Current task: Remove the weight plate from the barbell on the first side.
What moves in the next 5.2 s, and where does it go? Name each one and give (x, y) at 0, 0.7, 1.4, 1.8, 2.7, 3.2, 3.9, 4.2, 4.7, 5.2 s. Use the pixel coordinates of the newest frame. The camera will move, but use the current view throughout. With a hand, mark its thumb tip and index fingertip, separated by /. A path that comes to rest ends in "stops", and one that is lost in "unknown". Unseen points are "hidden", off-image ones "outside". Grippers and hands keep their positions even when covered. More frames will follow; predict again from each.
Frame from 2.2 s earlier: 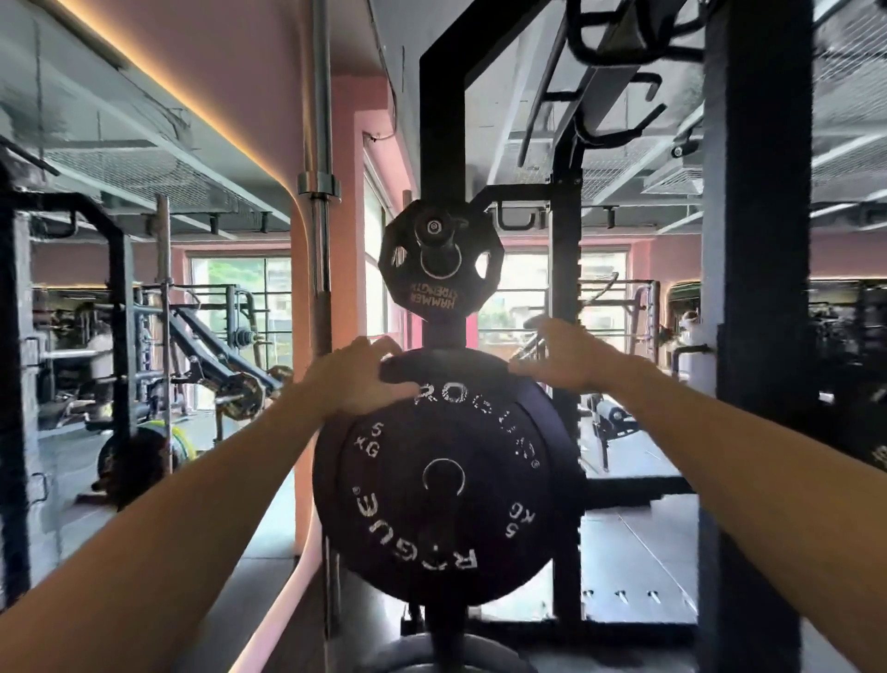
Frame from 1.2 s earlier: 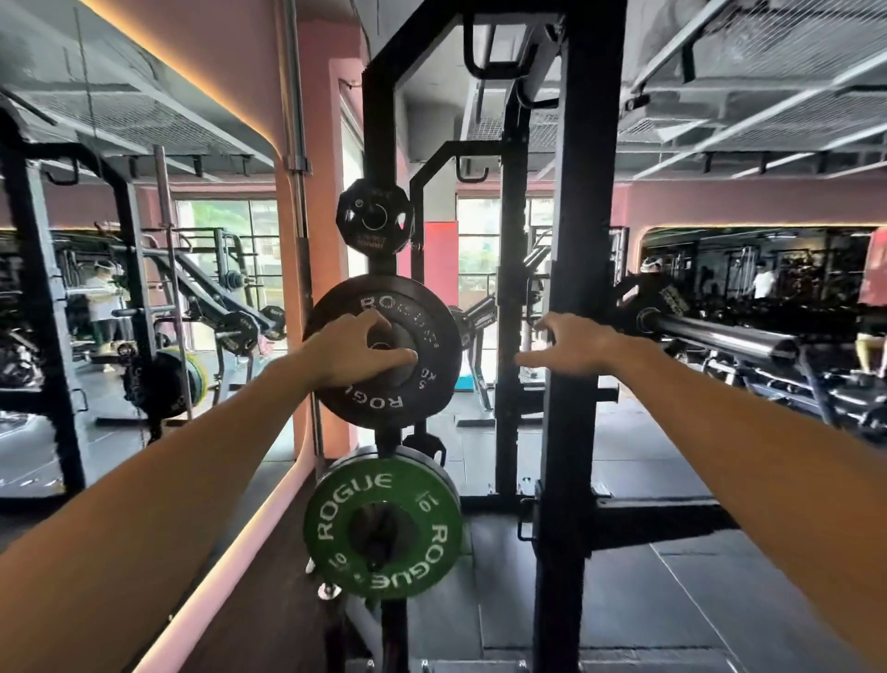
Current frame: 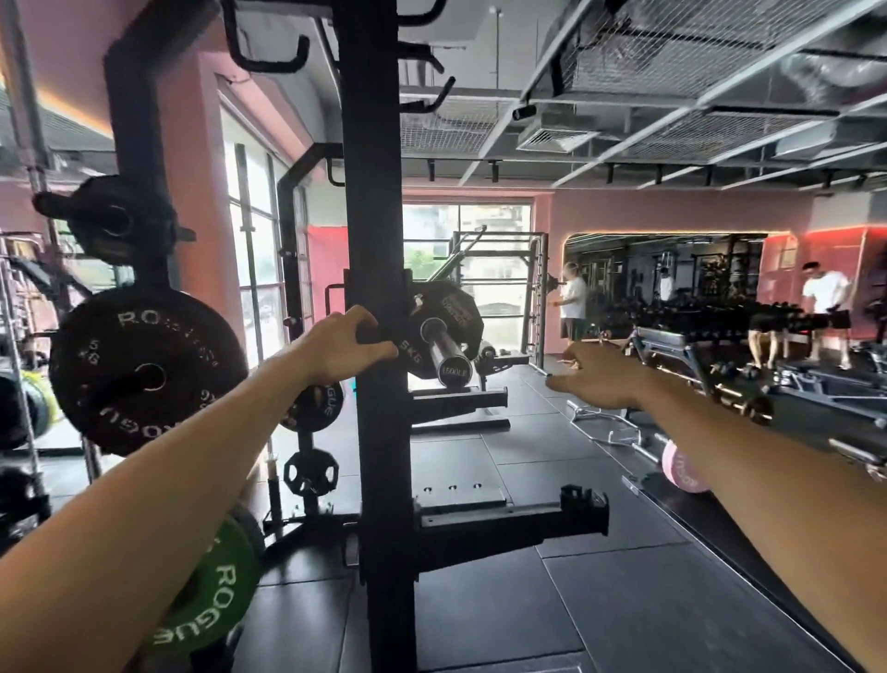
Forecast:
black Hammer Strength 5 kg plate: (437, 329) (437, 329) (435, 328) (436, 334) (436, 385) (156, 417) outside outside (43, 391) (112, 392)
left hand: (396, 345)/(377, 324) (403, 318)/(389, 304) (402, 320)/(395, 300) (400, 319)/(393, 320) (361, 347)/(342, 350) (44, 371)/(30, 368) outside outside outside (69, 373)/(58, 361)
right hand: (542, 379)/(563, 353) (486, 345)/(505, 329) (472, 335)/(481, 320) (479, 325)/(480, 320) (509, 368)/(509, 355) (267, 387)/(276, 376) outside (33, 379)/(36, 372) (103, 377)/(95, 373) (153, 381)/(174, 367)

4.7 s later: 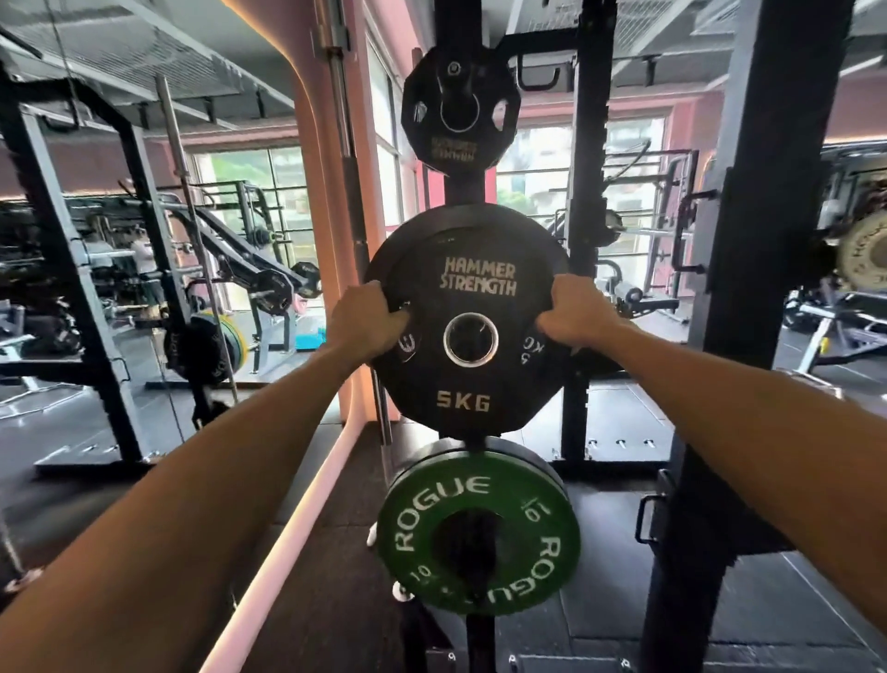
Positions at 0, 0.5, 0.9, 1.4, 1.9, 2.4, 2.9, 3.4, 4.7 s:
black Hammer Strength 5 kg plate: (471, 339) (467, 340) (469, 326) (468, 321) (472, 327) stops
left hand: (405, 307)/(388, 308) (421, 315)/(399, 301) (423, 302)/(404, 289) (428, 310)/(404, 295) (452, 336)/(435, 313) (497, 365)/(456, 321) outside/(841, 383) outside outside/(840, 231)
right hand: (543, 320)/(551, 315) (516, 326)/(532, 309) (518, 315)/(533, 286) (512, 322)/(528, 297) (512, 321)/(520, 292) (598, 351)/(605, 298) outside outside outside

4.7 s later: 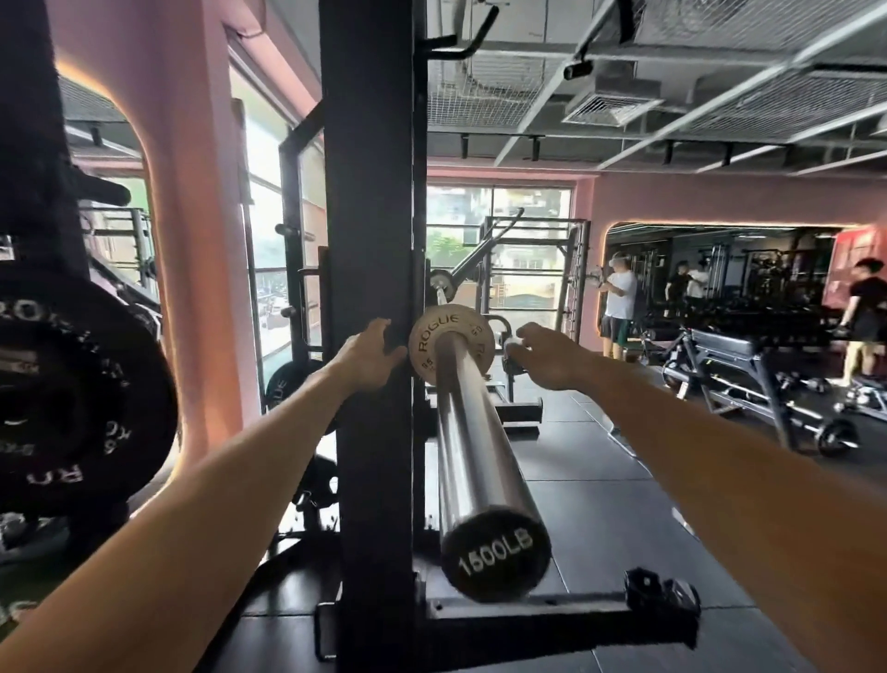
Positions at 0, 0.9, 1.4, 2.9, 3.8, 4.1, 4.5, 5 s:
small white Rogue plate: (452, 346) (457, 366) (475, 465) hidden outside outside outside outside
left hand: (405, 350)/(386, 323) (418, 359)/(413, 362) (405, 446)/(402, 454) unknown
right hand: (508, 342)/(518, 342) (487, 347)/(498, 362) (547, 438)/(559, 457) unknown

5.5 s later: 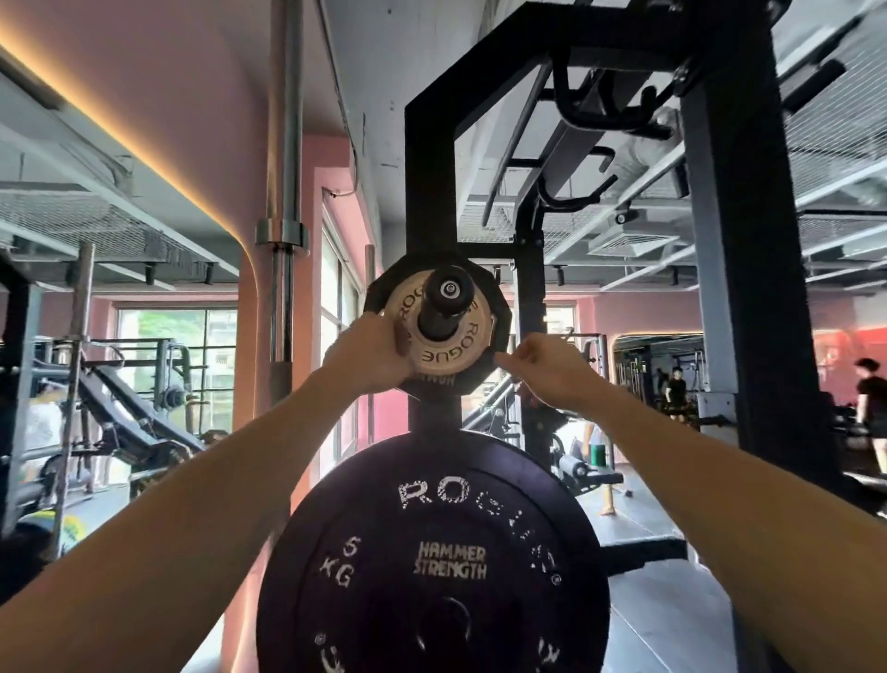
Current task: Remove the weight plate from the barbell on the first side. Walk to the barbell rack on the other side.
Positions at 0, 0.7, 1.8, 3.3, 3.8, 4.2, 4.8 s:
left hand: (420, 368)/(411, 356) outside unknown
right hand: (498, 358)/(516, 373) outside unknown

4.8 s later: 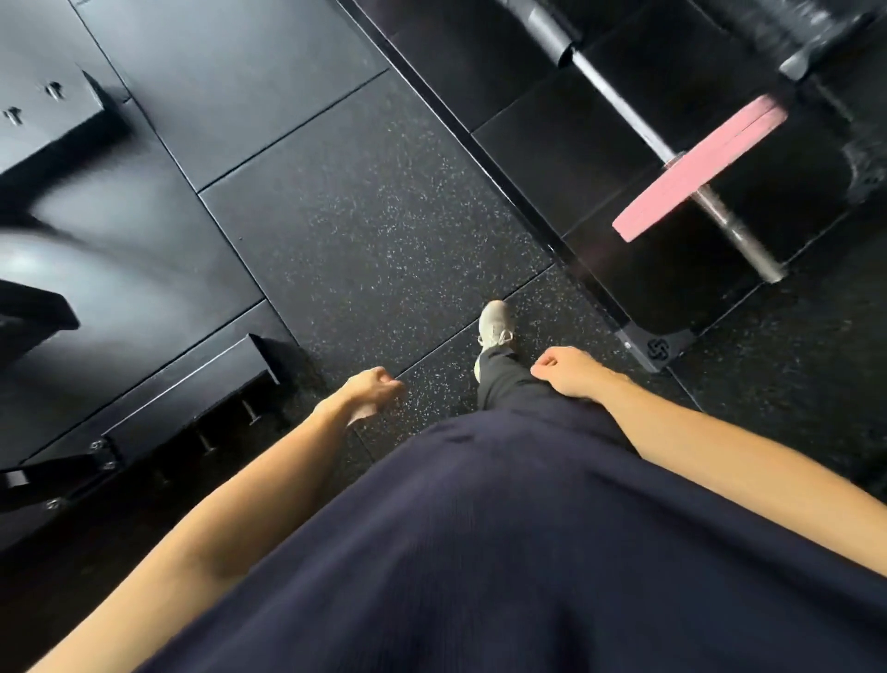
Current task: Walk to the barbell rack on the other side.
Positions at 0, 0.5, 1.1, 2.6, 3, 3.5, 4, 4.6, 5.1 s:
left hand: (401, 384)/(392, 390) (351, 163)/(351, 178) outside/(224, 0) outside outside outside outside outside outside
right hand: (531, 363)/(536, 368) (477, 98)/(488, 114) outside outside outside outside outside outside outside

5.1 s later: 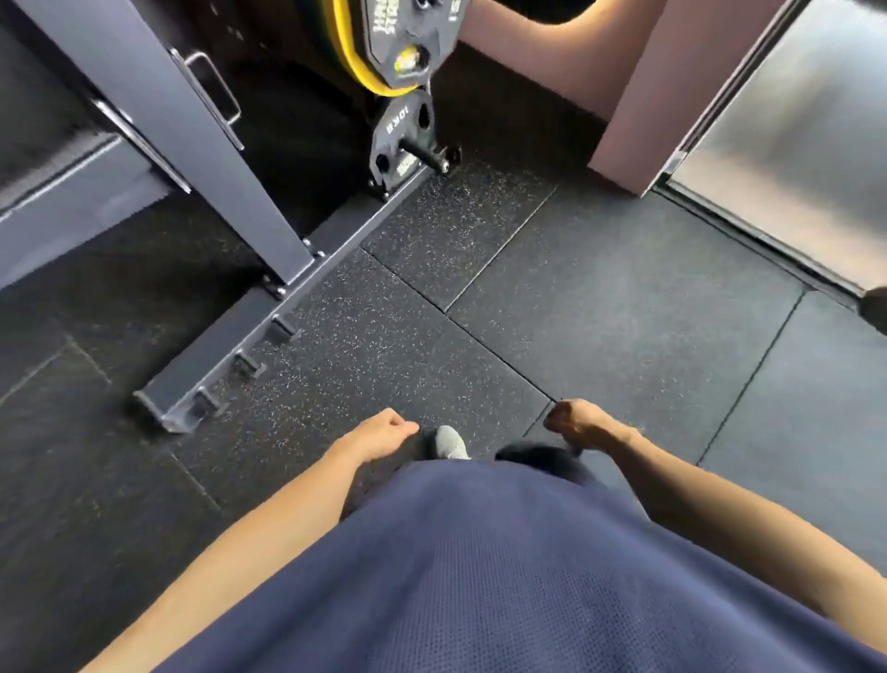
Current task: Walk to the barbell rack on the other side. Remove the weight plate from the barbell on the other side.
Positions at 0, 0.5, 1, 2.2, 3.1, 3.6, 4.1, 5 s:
left hand: (415, 424)/(403, 432) (381, 343)/(368, 353) (169, 172)/(161, 187) unknown
right hand: (558, 418)/(554, 427) (476, 286)/(475, 281) (295, 128)/(292, 117) unknown

